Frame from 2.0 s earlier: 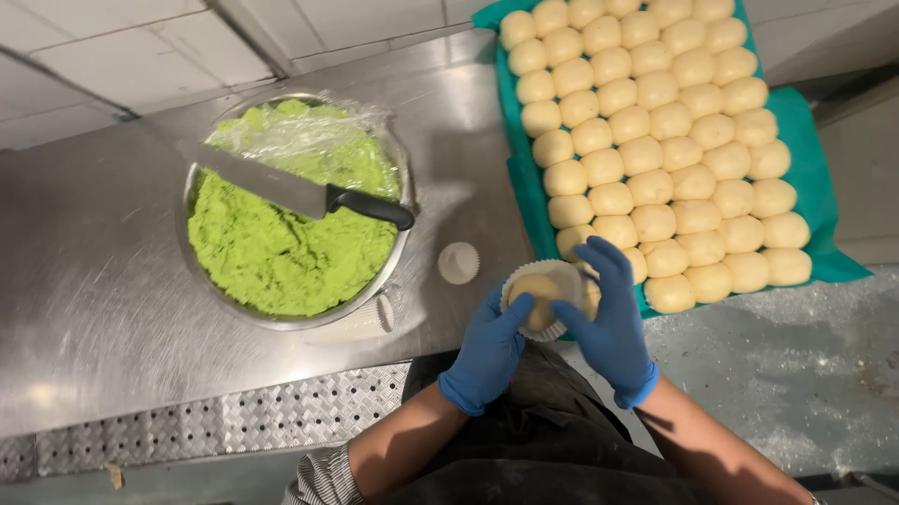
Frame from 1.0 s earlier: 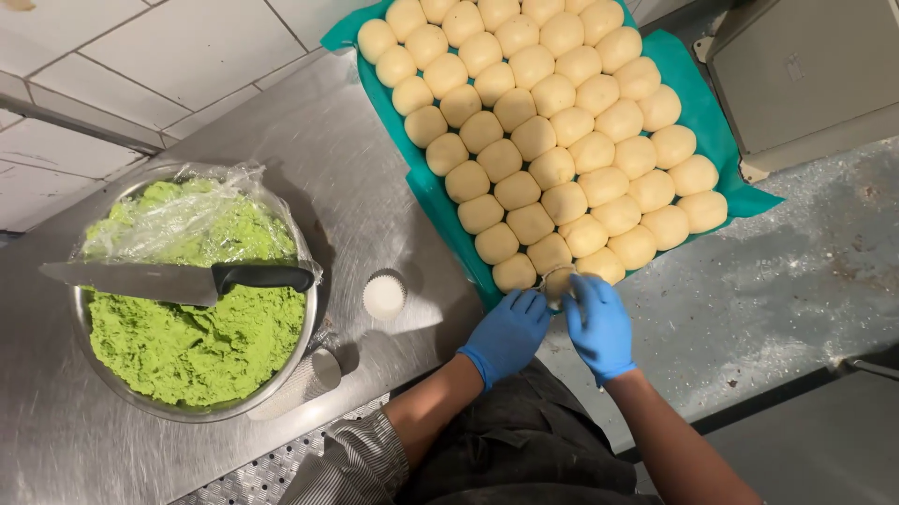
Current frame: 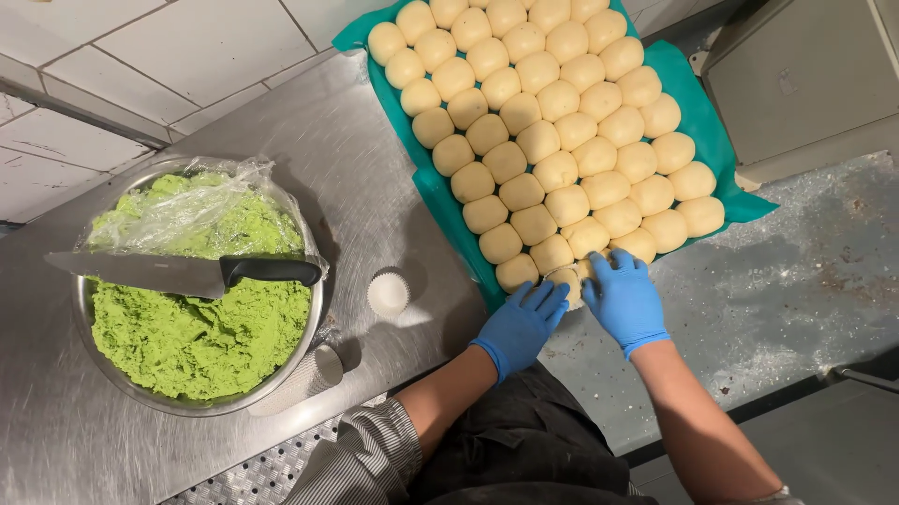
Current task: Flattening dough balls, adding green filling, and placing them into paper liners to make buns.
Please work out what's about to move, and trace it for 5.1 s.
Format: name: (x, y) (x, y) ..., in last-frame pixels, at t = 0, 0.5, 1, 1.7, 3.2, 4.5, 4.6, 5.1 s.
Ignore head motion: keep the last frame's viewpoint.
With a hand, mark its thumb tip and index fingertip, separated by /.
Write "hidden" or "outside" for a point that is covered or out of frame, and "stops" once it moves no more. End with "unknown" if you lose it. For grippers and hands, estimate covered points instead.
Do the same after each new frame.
pale dough ball: (596, 267) (596, 267) (640, 275) (512, 318) (486, 349) (492, 333) (490, 341) (477, 360)
left hand: (541, 329)/(563, 300) (548, 339)/(563, 301) (549, 341)/(565, 305) (472, 324)/(477, 291) (464, 352)/(465, 326) (460, 357)/(455, 327) (458, 344)/(450, 329) (448, 375)/(439, 356)
right hand: (589, 285)/(596, 255) (655, 270)/(648, 254) (647, 287)/(648, 273) (553, 314)/(549, 291) (493, 354)/(486, 327) (511, 321)/(506, 311) (509, 325)/(501, 310) (484, 346)/(475, 337)

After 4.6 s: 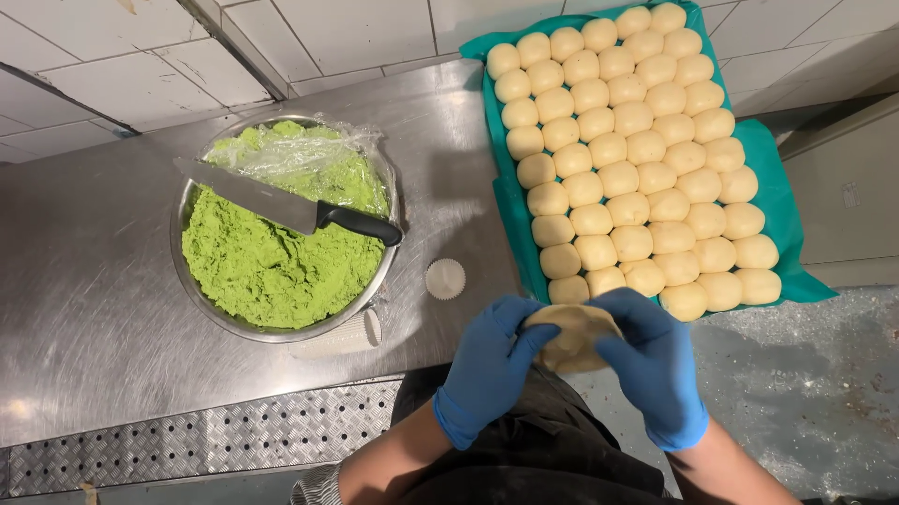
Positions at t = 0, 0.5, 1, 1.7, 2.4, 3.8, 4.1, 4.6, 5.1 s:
pale dough ball: (573, 338) (556, 353) (328, 376) (229, 398) (223, 391) (230, 380) (235, 378) (248, 367) (309, 326)
left hand: (549, 332)/(539, 317) (530, 358)/(519, 340) (303, 370)/(341, 342) (185, 400)/(231, 371) (182, 388)/(222, 364) (182, 379)/(227, 352) (192, 374)/(235, 349) (208, 359)/(247, 335) (275, 326)/(300, 309)
right hand: (593, 328)/(587, 313) (566, 341)/(557, 331) (356, 324)/(347, 297) (243, 287)/(233, 255) (275, 288)/(272, 261) (274, 251)/(263, 233) (288, 280)/(258, 256) (284, 245)/(274, 221) (273, 209)/(275, 223)

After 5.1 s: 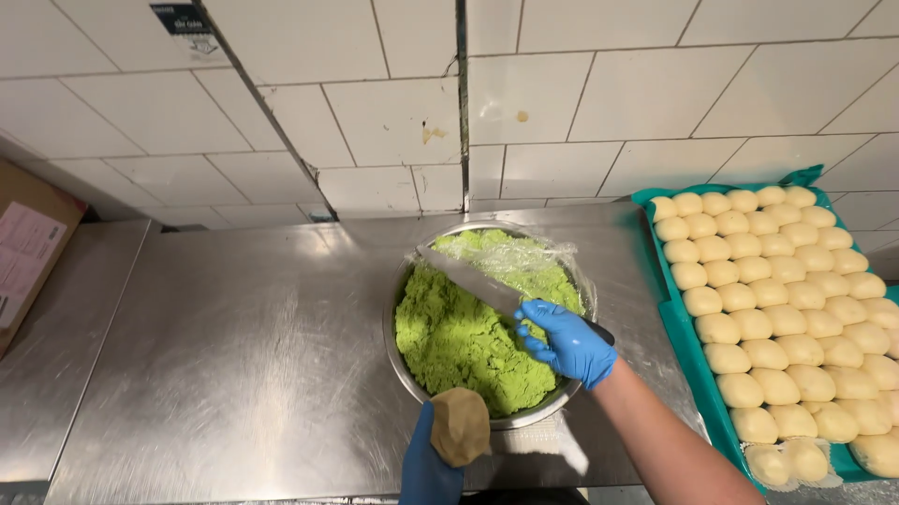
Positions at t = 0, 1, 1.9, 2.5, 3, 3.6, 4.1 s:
pale dough ball: (459, 426) (466, 405) (439, 442) (442, 449) (447, 441) (470, 419) (486, 427)
lump of green filling: (534, 331) (478, 401) (438, 436) (441, 443) (446, 435) (473, 415) (486, 420)
left hand: (428, 418)/(450, 405) (441, 391)/(473, 371) (415, 439)/(426, 418) (409, 441)/(431, 422) (412, 432)/(437, 414) (457, 408)/(472, 386) (473, 420)/(482, 395)
right hand: (530, 304)/(529, 317) (488, 423)/(467, 374) (505, 392)/(503, 360) (522, 374)/(503, 362) (496, 391)/(495, 374) (486, 430)/(475, 393) (532, 411)/(521, 376)

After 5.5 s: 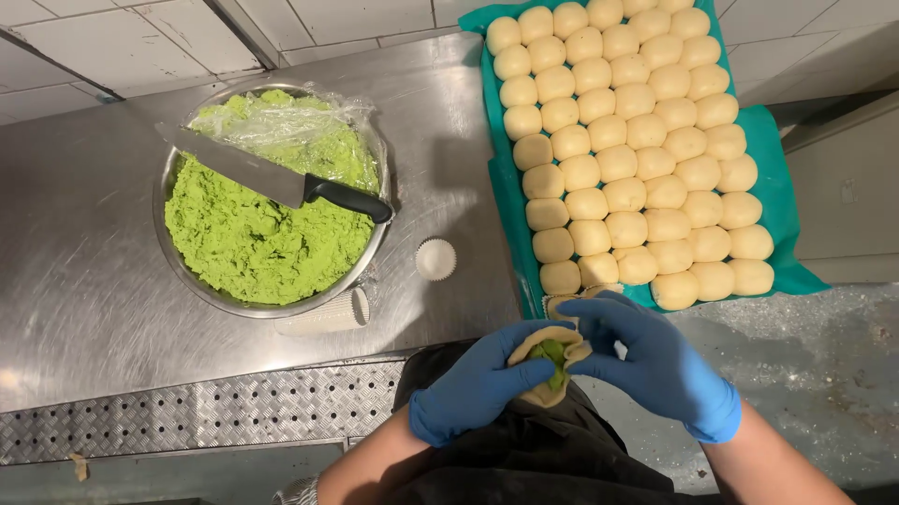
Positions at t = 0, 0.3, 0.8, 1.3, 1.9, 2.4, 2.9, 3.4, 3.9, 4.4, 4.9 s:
pale dough ball: (549, 365) (547, 341) (569, 370) (547, 369) (549, 339) (562, 373) (567, 366) (570, 361) (560, 385) (557, 358) (565, 372)
lump of green filling: (551, 359) (547, 331) (572, 366) (549, 359) (552, 339) (564, 386) (569, 381) hidden hidden hidden hidden
left hand: (548, 364)/(566, 330) (557, 350)/(566, 314) (573, 375)/(587, 316) (559, 368)/(565, 328) (571, 350)/(585, 326) (569, 371)/(589, 355) (574, 357)/(593, 327) (575, 352)/(598, 340) (563, 388)/(586, 369) (563, 353)/(579, 331) (555, 358)/(582, 340)
right hand: (574, 360)/(565, 318) (580, 342)/(579, 328) (599, 367)/(592, 348) (582, 373)/(589, 360) (587, 346)/(591, 345) (585, 392)/(587, 359) (596, 376)/(605, 367) (590, 369)/(595, 359) (580, 407)/(579, 382) (580, 362)/(590, 350) (584, 386)/(586, 359)

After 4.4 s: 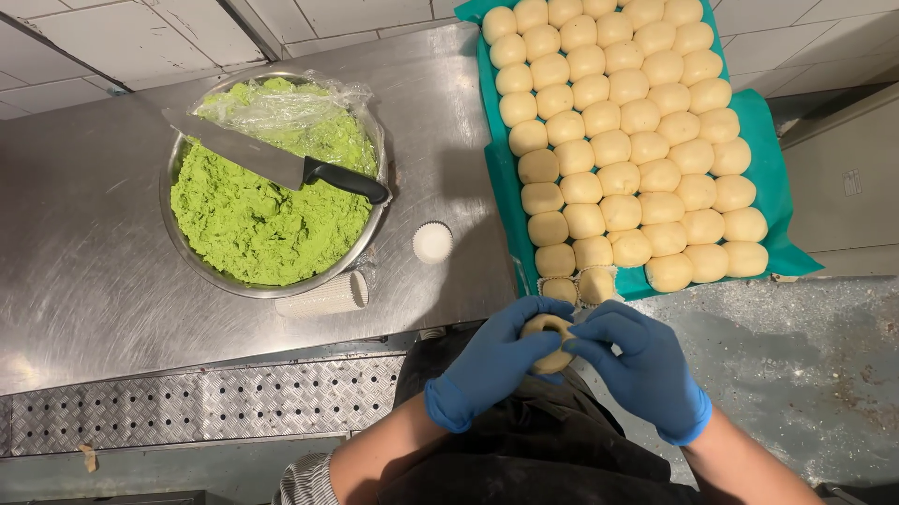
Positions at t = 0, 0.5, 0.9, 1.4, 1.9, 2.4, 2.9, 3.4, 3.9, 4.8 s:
pale dough ball: (548, 344) (556, 356) (550, 371) (549, 367) (549, 365) (522, 331) (499, 336) (536, 353) (490, 372) (503, 341)
left hand: (553, 338)/(570, 317) (544, 340)/(573, 326) (530, 335)/(578, 354) (508, 264)/(598, 297) (515, 302)/(584, 299) (549, 326)/(557, 320) (480, 284)/(523, 304) (488, 301)/(564, 282) (412, 284)/(539, 241) (444, 284)/(541, 255)
right hand: (571, 348)/(582, 336) (576, 371)/(578, 345) (560, 402)/(567, 358) (556, 379)/(563, 371) (551, 387)/(574, 364) (707, 301)/(648, 292) (689, 294)/(658, 292) (515, 403)/(517, 366) (484, 421)/(471, 397) (507, 409)/(495, 298)

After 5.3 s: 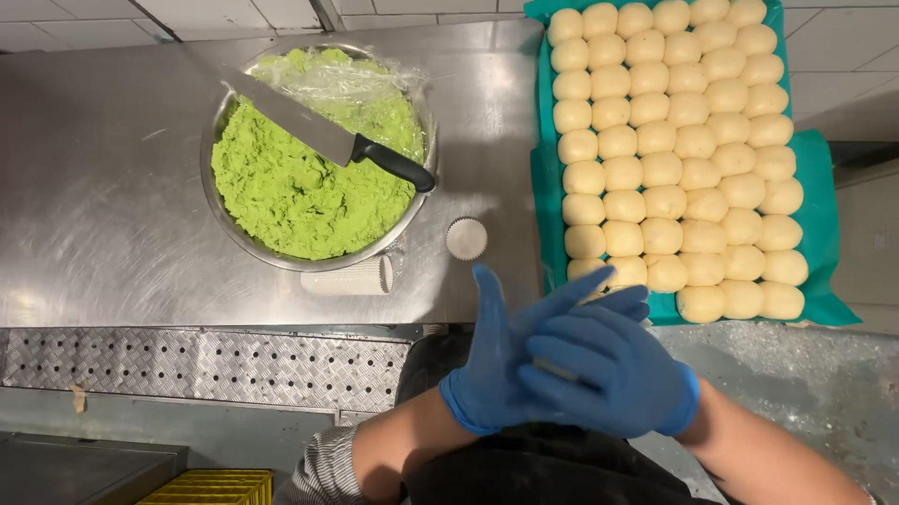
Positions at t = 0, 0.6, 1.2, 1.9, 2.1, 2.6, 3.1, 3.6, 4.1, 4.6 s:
pale dough ball: (553, 369) (531, 367) (527, 367) hidden hidden hidden (574, 266) (604, 277) (601, 291) (682, 308)
white paper liner: hidden hidden hidden (470, 252) (468, 256) (474, 250) (551, 291) (585, 299) (610, 287) (678, 311)
left hand: (473, 259)/(613, 270) (394, 294)/(523, 241) (420, 289)/(529, 243) (400, 296)/(421, 272) (397, 296)/(413, 276) (482, 269)/(481, 232) (535, 281)/(549, 274) (561, 280)/(586, 273) (591, 293)/(600, 270) (607, 314)/(608, 288)
right hand: (543, 413)/(531, 364) (514, 392)/(516, 325) (506, 401)/(509, 348) (476, 245)/(495, 244) (479, 242)/(488, 248) (484, 260)/(484, 250) (582, 266)/(582, 235) (613, 282)/(624, 253) (623, 314)/(656, 266) (687, 310)/(699, 309)

